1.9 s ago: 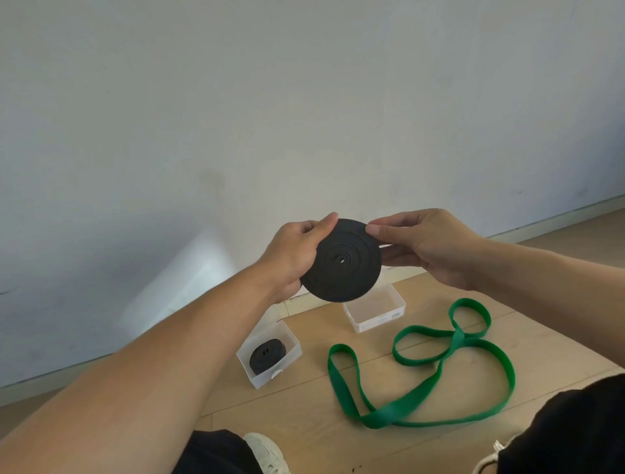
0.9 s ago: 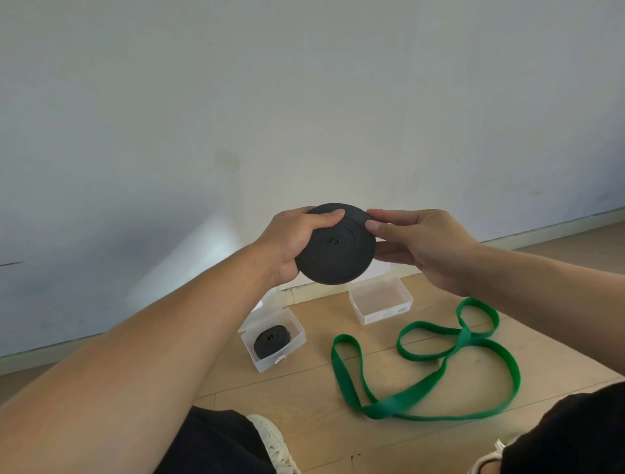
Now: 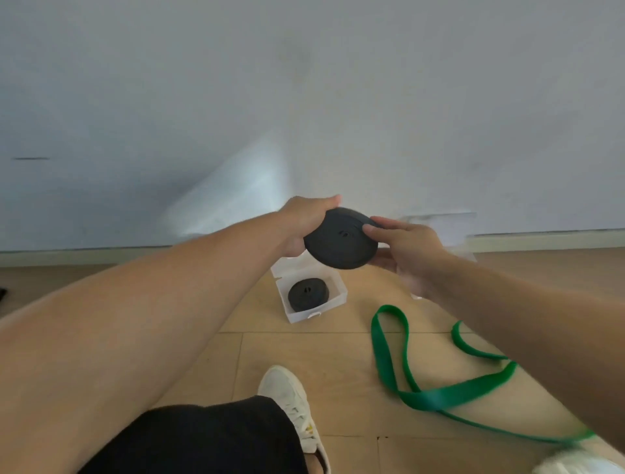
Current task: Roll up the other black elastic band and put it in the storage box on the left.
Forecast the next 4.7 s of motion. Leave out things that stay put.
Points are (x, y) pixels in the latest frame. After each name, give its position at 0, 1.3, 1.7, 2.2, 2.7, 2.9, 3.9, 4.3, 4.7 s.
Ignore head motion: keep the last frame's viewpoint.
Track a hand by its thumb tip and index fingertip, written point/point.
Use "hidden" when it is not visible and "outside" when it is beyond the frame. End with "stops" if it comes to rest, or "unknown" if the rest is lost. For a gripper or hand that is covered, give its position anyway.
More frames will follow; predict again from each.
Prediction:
rolled black elastic band: (341, 237) (307, 288) (306, 287) (305, 287) (306, 288) (306, 288) (317, 284) stops
clear plastic storage box with labeled lid: (310, 291) (301, 275) (302, 276) (302, 276) (302, 276) (303, 275) (310, 282) (313, 282) (315, 280)
left hand: (342, 199)/(333, 215) (318, 300)/(288, 279) (317, 299)/(285, 277) (312, 306)/(280, 280) (313, 302)/(282, 282) (311, 303)/(279, 273) (314, 311)/(300, 294) (315, 307)/(308, 291) (317, 305)/(303, 289)
right hand: (363, 229)/(367, 220) (319, 278)/(327, 278) (319, 294)/(315, 275) (318, 290)/(310, 274) (326, 291)/(316, 277) (328, 296)/(315, 268) (324, 307)/(314, 278) (325, 303)/(317, 279) (327, 303)/(323, 280)

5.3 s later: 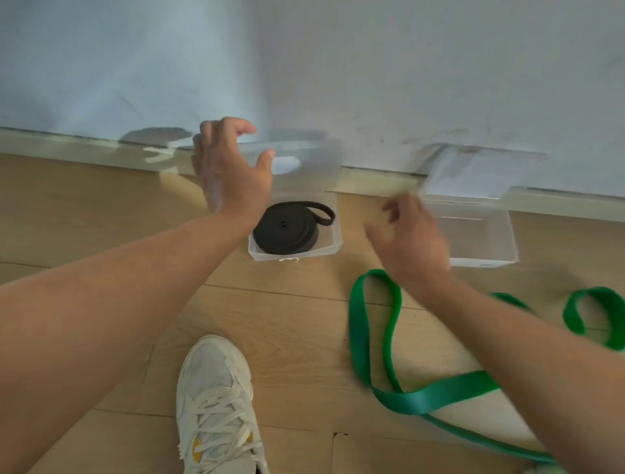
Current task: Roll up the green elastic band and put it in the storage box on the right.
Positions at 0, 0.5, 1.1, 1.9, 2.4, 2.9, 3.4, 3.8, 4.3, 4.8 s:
green elastic band: (439, 394) (558, 435) hidden hidden hidden hidden hidden hidden hidden hidden
left hand: (270, 151)/(252, 133) (383, 323)/(397, 285) unknown
right hand: (369, 220)/(385, 208) (407, 421)/(381, 352) unknown

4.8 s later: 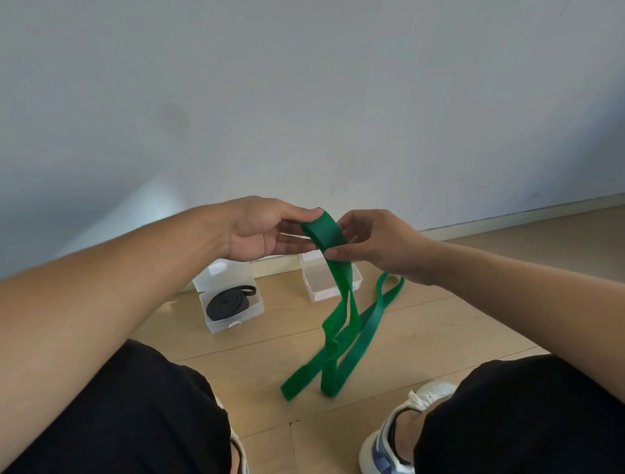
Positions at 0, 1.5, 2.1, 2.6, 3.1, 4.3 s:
green elastic band: (347, 303) (331, 301) (302, 298) (295, 279) (287, 273) (292, 271)
left hand: (323, 216)/(328, 226) (328, 209)/(328, 222) (318, 209)/(313, 223) (307, 237)/(308, 249) (296, 236)/(297, 245) (304, 233)/(300, 251)
right hand: (326, 255)/(330, 244) (315, 221)/(328, 169) (291, 217)/(295, 154) (284, 247)/(282, 238) (275, 255)/(271, 227) (272, 252)/(280, 241)

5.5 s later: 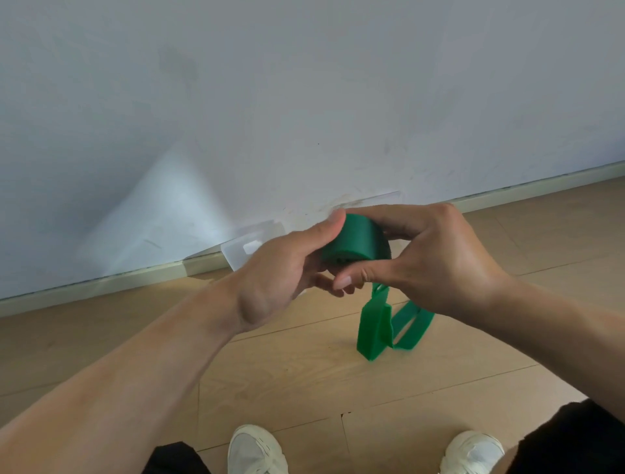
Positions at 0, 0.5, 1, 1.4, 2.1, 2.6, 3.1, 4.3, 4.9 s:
green elastic band: (355, 244) (353, 256) (355, 246) (372, 244) (369, 242) (362, 243) (354, 242) (368, 242) (357, 242)
left hand: (337, 211)/(370, 246) (375, 244)/(373, 271) (382, 249)/(377, 265) (354, 232)/(387, 257) (353, 230)/(384, 271) (377, 248)/(383, 269) (377, 245)/(366, 253) (375, 236)/(389, 250) (353, 227)/(387, 233)
right hand: (334, 281)/(326, 228) (327, 289)/(324, 222) (336, 270)/(345, 253) (343, 300)/(328, 213) (342, 291)/(332, 211) (338, 296)/(328, 217) (333, 256)/(354, 244) (345, 275)/(333, 235) (341, 298)/(321, 227)

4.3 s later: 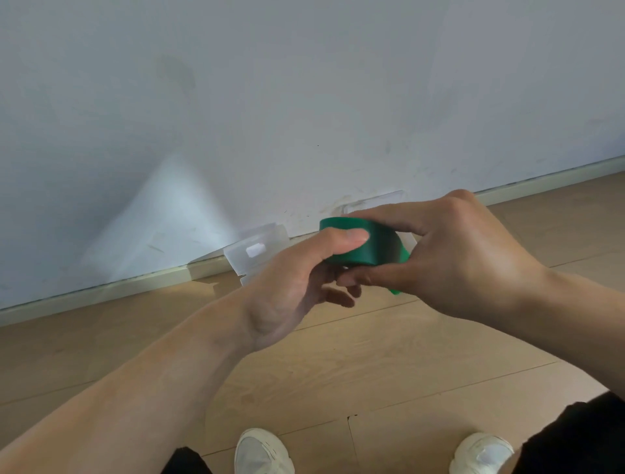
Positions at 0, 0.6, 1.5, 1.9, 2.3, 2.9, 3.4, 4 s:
green elastic band: (364, 245) (352, 246) (352, 252) (348, 247) (345, 240) (314, 246) (330, 223) (328, 228)
left hand: (370, 239)/(386, 253) (348, 231)/(384, 235) (397, 248)/(375, 267) (343, 232)/(374, 236) (390, 262)/(373, 209) (327, 208)/(338, 220) (315, 185)/(337, 189) (306, 190)/(349, 206)
right hand: (341, 280)/(328, 239) (336, 303)/(315, 232) (336, 283)/(341, 259) (363, 294)/(339, 238) (343, 286)/(343, 233) (368, 244)/(383, 218) (360, 227)/(385, 209) (341, 244)/(376, 215)

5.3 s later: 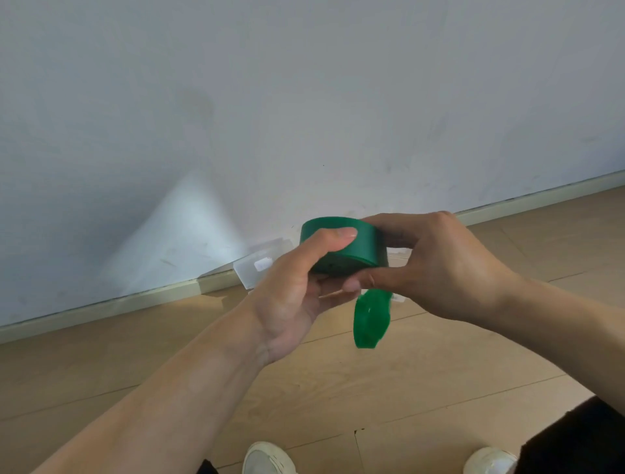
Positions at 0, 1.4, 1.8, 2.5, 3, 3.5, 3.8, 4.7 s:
green elastic band: (344, 249) (347, 257) (354, 255) (354, 259) (360, 257) (348, 247) (334, 241) (344, 278)
left hand: (363, 247)/(371, 251) (380, 269)/(347, 245) (352, 242)/(371, 247) (354, 249)/(375, 251) (356, 238)/(329, 197) (334, 222)/(331, 229) (319, 206)/(334, 214) (368, 235)/(352, 242)
right hand: (346, 285)/(337, 239) (335, 290)/(327, 252) (349, 292)/(346, 252) (368, 304)/(337, 243) (361, 288)/(363, 259) (360, 253)/(407, 234) (355, 260)/(392, 239) (361, 282)/(385, 250)

